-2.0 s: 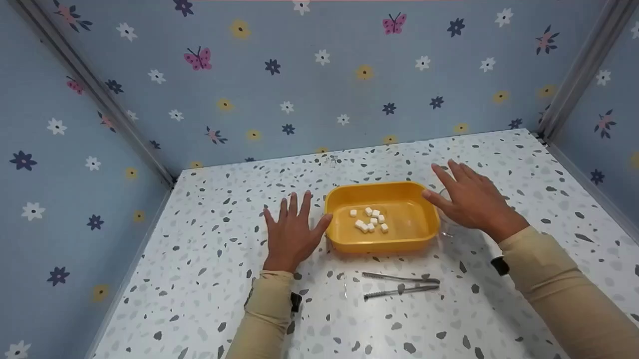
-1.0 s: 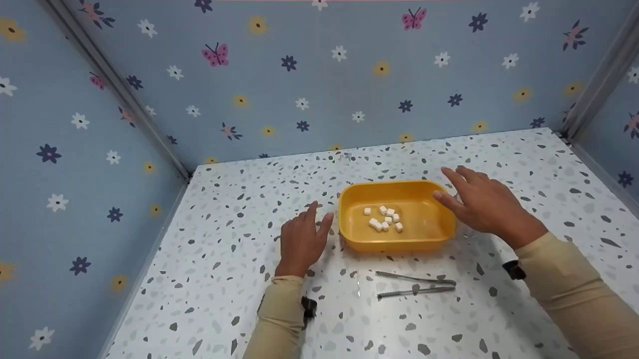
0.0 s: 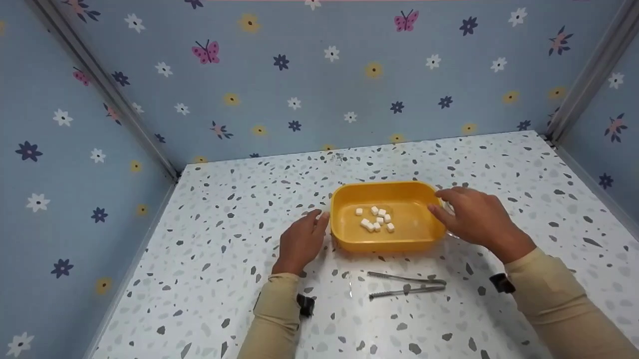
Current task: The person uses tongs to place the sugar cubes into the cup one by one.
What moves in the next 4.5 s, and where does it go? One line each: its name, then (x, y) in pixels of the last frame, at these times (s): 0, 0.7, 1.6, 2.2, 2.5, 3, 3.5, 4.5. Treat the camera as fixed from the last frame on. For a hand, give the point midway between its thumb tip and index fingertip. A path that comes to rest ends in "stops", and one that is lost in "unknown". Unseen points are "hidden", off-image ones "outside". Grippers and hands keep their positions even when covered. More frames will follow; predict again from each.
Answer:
left hand: (317, 207) (322, 207) (329, 208) stops
right hand: (425, 198) (427, 207) (425, 219) (421, 224) (417, 226) (417, 234) (403, 244) (399, 268)

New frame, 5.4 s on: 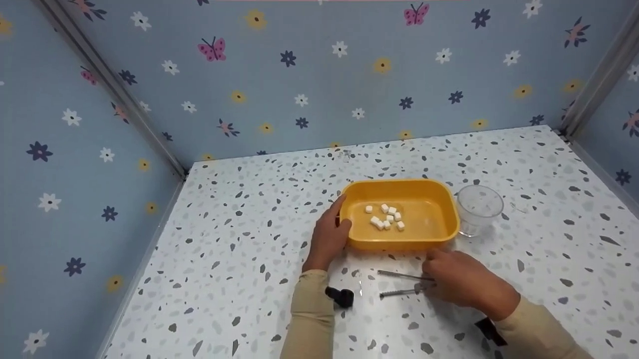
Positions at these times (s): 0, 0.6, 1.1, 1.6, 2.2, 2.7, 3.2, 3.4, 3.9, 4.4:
metal tongs: (418, 284) (418, 284) (418, 281) (416, 261) (420, 221) (428, 222) (430, 228) (429, 227) (424, 226) (430, 225)
right hand: (420, 283) (418, 282) (416, 285) (416, 265) (417, 226) (422, 223) (420, 226) (420, 225) (414, 225) (422, 223)

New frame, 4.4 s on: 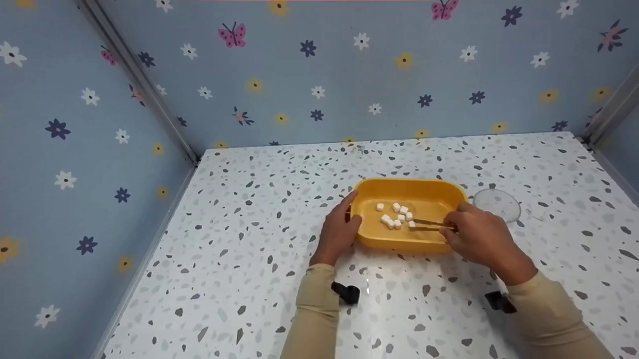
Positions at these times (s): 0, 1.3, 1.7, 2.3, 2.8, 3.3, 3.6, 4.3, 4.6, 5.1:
metal tongs: (443, 227) (444, 228) (445, 227) (448, 224) (453, 220) (461, 216) (471, 211) (487, 206) (497, 205) (509, 204)
white sugar cube: (411, 224) (412, 225) (413, 223) (417, 220) (421, 215) (428, 209) (436, 204) (451, 198) (460, 195) (472, 194)
right hand: (435, 225) (434, 226) (436, 224) (441, 222) (446, 219) (455, 214) (463, 211) (483, 207) (491, 205) (504, 204)

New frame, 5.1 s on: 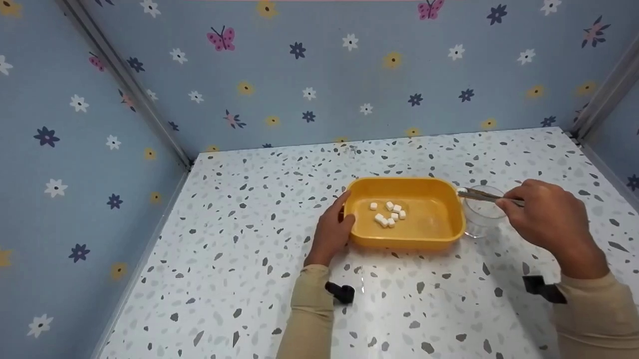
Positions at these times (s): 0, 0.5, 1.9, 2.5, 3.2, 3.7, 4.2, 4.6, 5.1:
white sugar cube: (462, 190) (476, 187) hidden hidden hidden hidden hidden hidden hidden
right hand: (494, 200) (506, 196) (501, 207) (494, 209) (493, 210) (494, 213) (498, 218) (503, 218) (507, 210)

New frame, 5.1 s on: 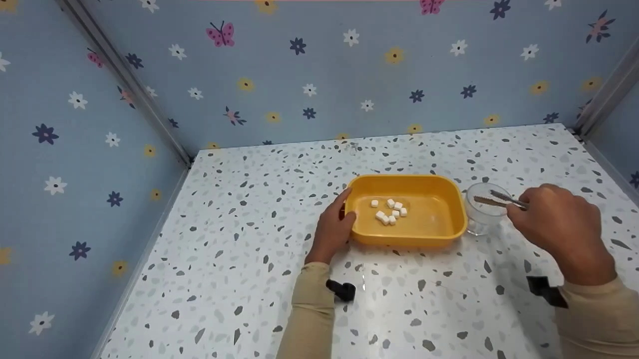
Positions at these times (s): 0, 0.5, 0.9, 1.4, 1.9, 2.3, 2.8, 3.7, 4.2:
metal tongs: (511, 203) (507, 198) (497, 201) (488, 204) (477, 208) (470, 211) (459, 216) (439, 218) (435, 218)
right hand: (510, 207) (504, 201) (492, 202) (482, 205) (472, 210) (465, 212) (454, 217) (429, 220) (425, 218)

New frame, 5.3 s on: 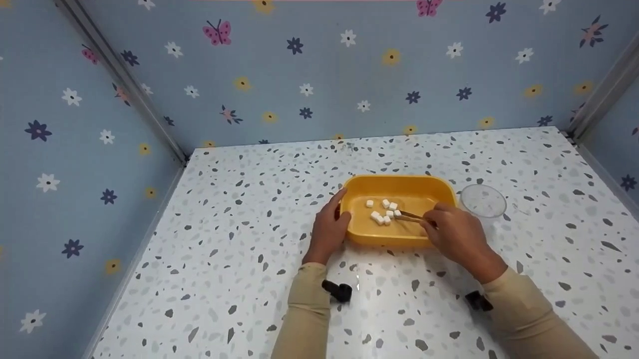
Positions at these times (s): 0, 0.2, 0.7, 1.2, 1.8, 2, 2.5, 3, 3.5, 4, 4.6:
metal tongs: (424, 219) (425, 219) (425, 220) (424, 219) (425, 219) (426, 219) (428, 218) (432, 217) (432, 217) (434, 216) (439, 214)
white sugar cube: (397, 212) (397, 213) (397, 214) (396, 213) (398, 212) (398, 212) (400, 210) (404, 209) (404, 209) (406, 208) (410, 205)
right hand: (414, 219) (414, 219) (415, 219) (414, 219) (417, 217) (417, 218) (420, 216) (424, 214) (424, 215) (427, 215) (431, 211)

